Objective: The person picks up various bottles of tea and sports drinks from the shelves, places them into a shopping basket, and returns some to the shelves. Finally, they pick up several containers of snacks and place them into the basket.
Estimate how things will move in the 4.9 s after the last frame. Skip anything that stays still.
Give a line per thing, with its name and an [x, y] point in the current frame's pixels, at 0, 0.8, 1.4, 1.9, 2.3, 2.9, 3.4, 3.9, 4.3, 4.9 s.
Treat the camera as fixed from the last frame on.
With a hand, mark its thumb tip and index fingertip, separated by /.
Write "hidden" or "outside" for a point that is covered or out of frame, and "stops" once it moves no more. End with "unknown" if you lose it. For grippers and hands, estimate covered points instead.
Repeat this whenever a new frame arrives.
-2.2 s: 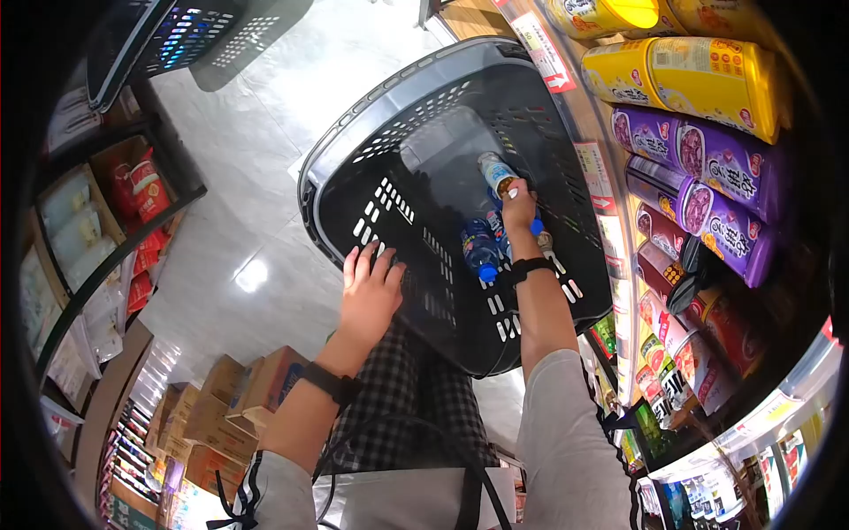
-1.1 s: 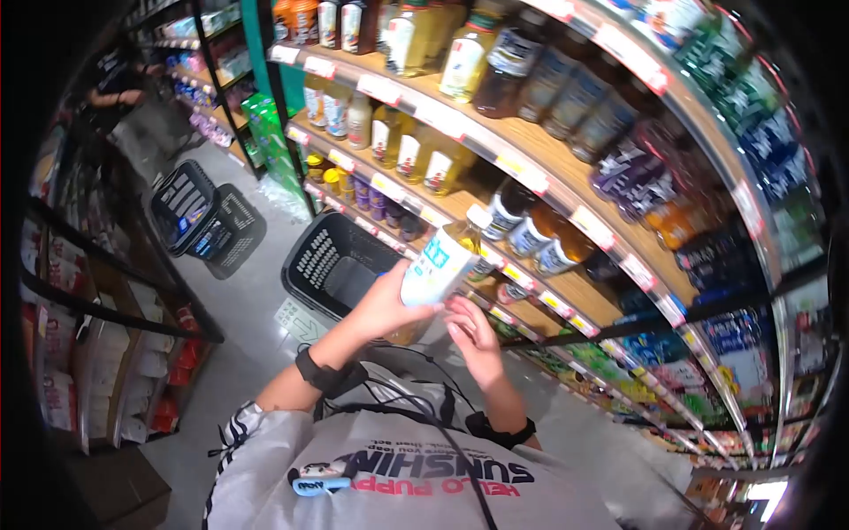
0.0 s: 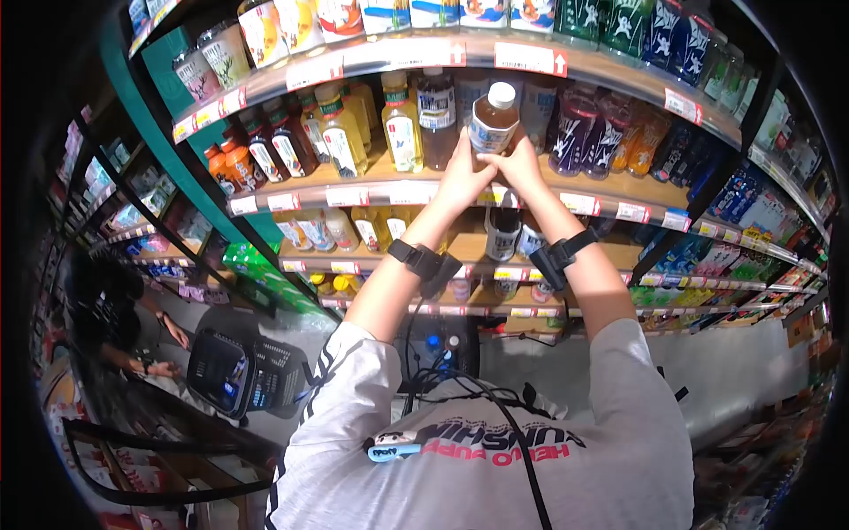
tea bottle with light blue and white label: [492, 127] [473, 115] [473, 123] stops
blue sports drink bottle with lime label: [436, 344] [436, 344] [436, 344] [436, 344] [436, 344] [436, 344] [427, 346] [432, 365] [517, 361] [584, 229]
left hand: [496, 168]/[469, 126] [486, 188]/[474, 154] [407, 416]/[401, 411] [482, 362]/[475, 349] [438, 392]/[433, 393] [410, 387]/[409, 382] [407, 386]/[405, 382] [421, 385]/[395, 351] [514, 394]/[495, 352] [587, 285]/[577, 246]
right hand: [479, 157]/[496, 119] [476, 162]/[491, 147] [573, 383]/[568, 375] [531, 374]/[526, 353] [537, 380]/[536, 362] [439, 360]/[439, 359] [426, 350]/[423, 344] [437, 351]/[432, 346] [555, 347]/[546, 316] [612, 281]/[618, 226]

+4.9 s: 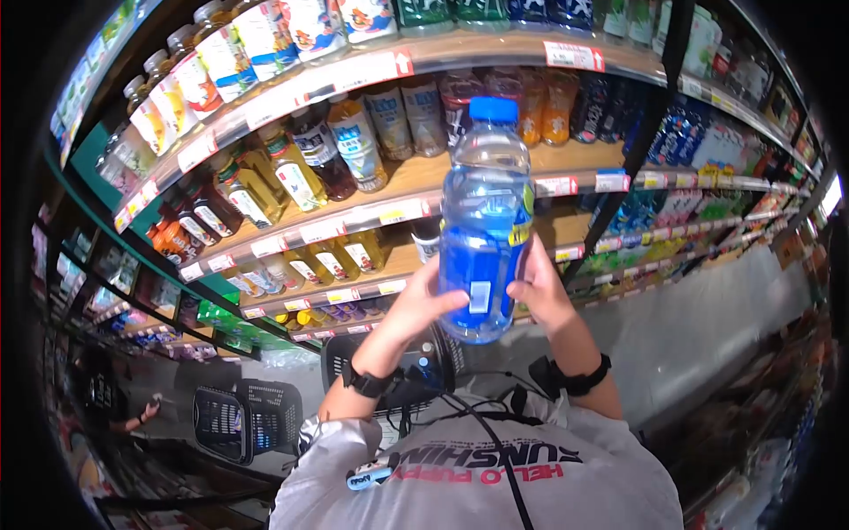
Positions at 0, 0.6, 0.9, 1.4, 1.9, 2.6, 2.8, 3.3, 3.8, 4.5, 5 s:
blue sports drink bottle with lime label: [484, 225] [556, 265] [583, 264] [569, 217] [563, 217] stops
blue sports drink bottle with peach label: [424, 378] [424, 378] [424, 378] [424, 378] [424, 378] [424, 378] [424, 378] [422, 378] [416, 380] [479, 333] [562, 262]
left hand: [470, 297]/[464, 253] [526, 268]/[543, 277] [550, 258]/[552, 262] [574, 229]/[556, 214] [571, 218]/[559, 208] [430, 387]/[430, 391] [453, 413]/[452, 414] [439, 418]/[433, 413] [433, 420]/[430, 418] [444, 364]/[434, 335] [551, 293]/[529, 253]
right hand: [498, 287]/[507, 218] [593, 236]/[577, 206] [607, 267]/[607, 232] [575, 231]/[577, 201] [566, 206]/[561, 195] [536, 324]/[531, 319] [492, 361]/[488, 357] [415, 377]/[419, 374] [413, 382]/[416, 378] [513, 301]/[508, 298] [593, 260]/[597, 237]

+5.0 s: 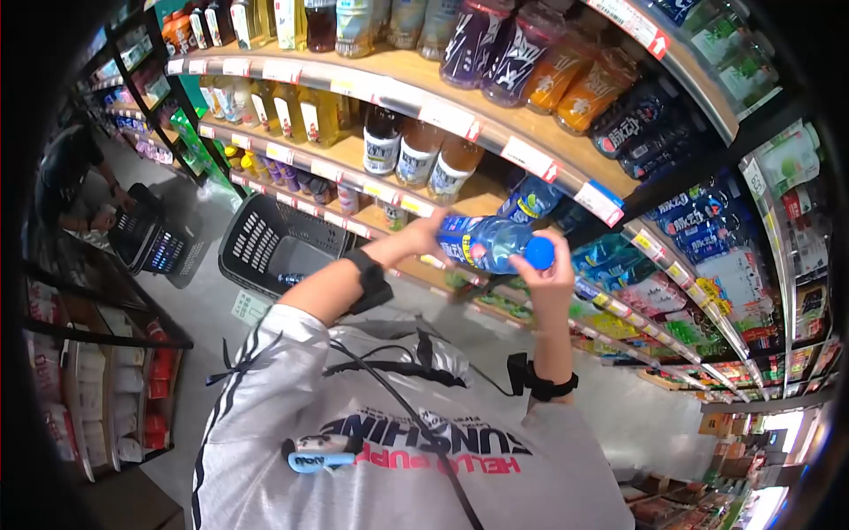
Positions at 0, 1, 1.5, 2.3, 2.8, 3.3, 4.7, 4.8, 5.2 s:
blue sports drink bottle with peach label: [488, 244] [491, 190] [504, 203] stops
dark blue bottle with pale blue cap: [292, 280] [292, 280] [292, 280] [292, 280] [282, 270] [285, 276] [547, 144] [622, 173] [659, 136]
left hand: [452, 265]/[460, 211] [458, 240]/[461, 234] [316, 323]/[315, 325] [251, 274]/[246, 264] [248, 276]/[250, 265] [250, 276]/[250, 266] [468, 232]/[472, 135] [519, 232]/[546, 144] [579, 193]/[604, 134]
right hand: [513, 256]/[536, 235] [516, 167]/[520, 163] [399, 278]/[397, 266] [292, 279]/[294, 277] [295, 283]/[296, 272] [300, 289]/[296, 275] [486, 180]/[533, 150] [550, 186]/[597, 166] [621, 135]/[667, 142]

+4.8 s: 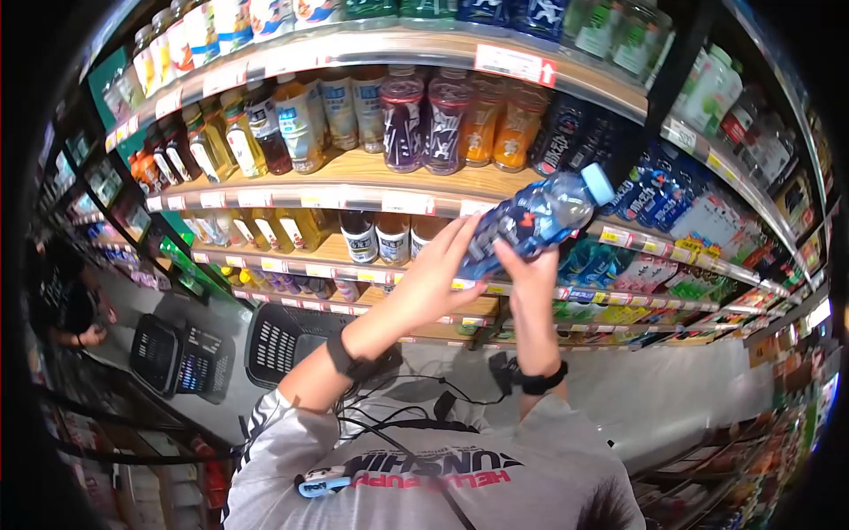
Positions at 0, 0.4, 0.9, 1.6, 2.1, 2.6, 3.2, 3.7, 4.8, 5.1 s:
dark blue bottle with pale blue cap: [533, 223] [574, 150] [571, 149] hidden hidden hidden hidden hidden [572, 155] [572, 155]
orange drink bottle: [352, 360] [352, 360] [352, 360] [352, 360] [352, 360] [353, 362] [347, 364] [275, 342] [504, 184] [496, 143]
left hand: [483, 287]/[478, 213] [527, 230]/[531, 171] [492, 244]/[496, 207] [224, 436]/[244, 431] [268, 369]/[276, 364] [264, 377]/[269, 377] [277, 377]/[277, 370] [269, 363]/[252, 343] [472, 205]/[468, 155] [463, 195]/[457, 142]
right hand: [494, 244]/[528, 208] [547, 162]/[590, 147] [549, 162]/[591, 156] [366, 321]/[360, 315] [341, 373]/[341, 370] [349, 373]/[346, 371] [344, 374]/[341, 374] [283, 345]/[281, 326] [473, 188]/[518, 151] [465, 160]/[502, 133]

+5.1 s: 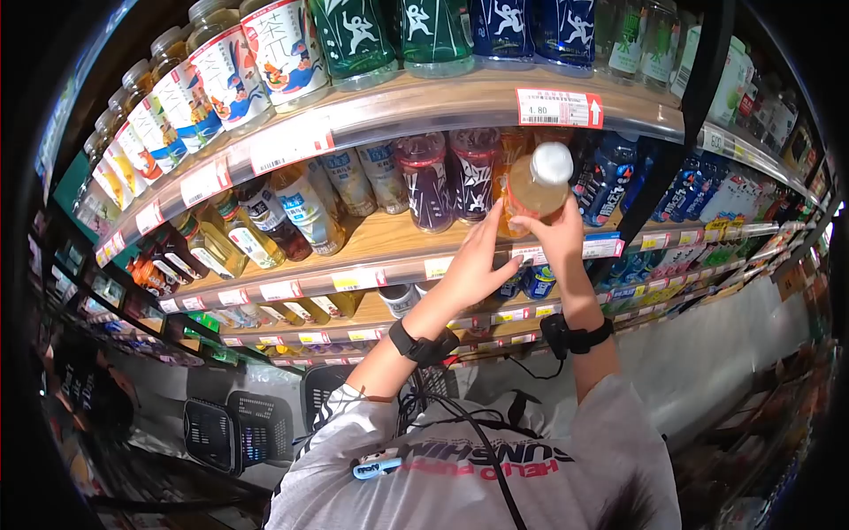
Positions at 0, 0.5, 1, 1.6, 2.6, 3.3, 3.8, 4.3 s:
blue sports drink bottle with lime label: [539, 280] [539, 280] [539, 280] [539, 280] [552, 280] [557, 323] [471, 403] [388, 408]
orange drink bottle: [536, 188] [521, 178] [519, 169] [519, 181] stops
left hand: [519, 260]/[500, 201] [528, 249]/[507, 199] [536, 266]/[534, 226] [521, 329]/[508, 306] [539, 359]/[524, 349] [532, 367]/[517, 336] [462, 423]/[453, 388] [379, 448]/[371, 439]
right hand: [513, 219]/[541, 177] [514, 189]/[536, 164] [523, 209]/[548, 167] [582, 290]/[576, 282] [554, 292]/[564, 257] [574, 345]/[576, 307] [464, 421]/[447, 395] [381, 414]/[373, 397]

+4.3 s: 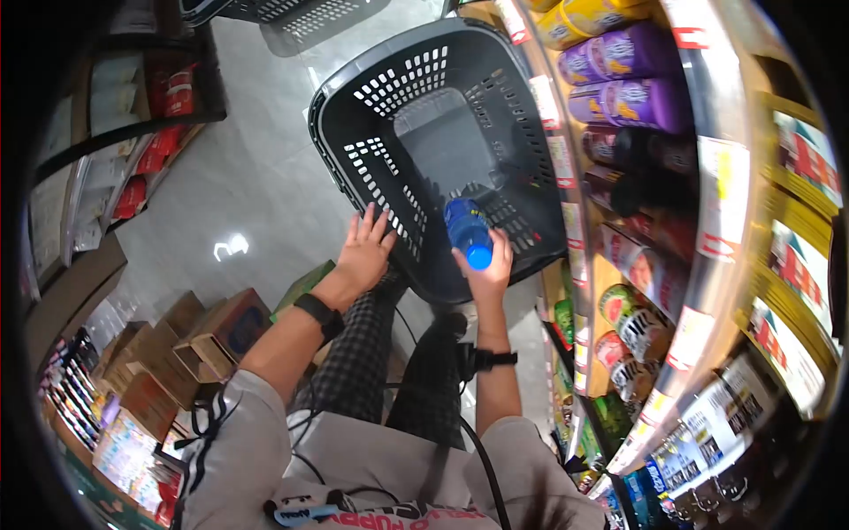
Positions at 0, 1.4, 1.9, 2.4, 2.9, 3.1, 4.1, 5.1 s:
blue sports drink bottle with lime label: [467, 231] [454, 205] stops
amber oolong tea bottle with white label: [678, 485] [678, 485] [654, 493] [573, 428] [459, 281] [469, 231] [491, 196] [491, 196]
amber oolong tea bottle with white label: [699, 469] [699, 469] [699, 469] [699, 469] hidden hidden hidden [661, 499]
left hand: [384, 262]/[393, 231] [624, 463]/[647, 464] [629, 486]/[662, 478] [553, 438]/[586, 411] [448, 281]/[466, 260] [432, 252]/[445, 216] [440, 252]/[448, 220] [626, 489]/[663, 486]
right hand: [460, 249]/[494, 229] [666, 512]/[673, 528] [645, 508]/[664, 516] [555, 460]/[611, 446] [509, 320]/[515, 319] [488, 256]/[501, 254] [493, 227]/[503, 213] [639, 491]/[663, 492]

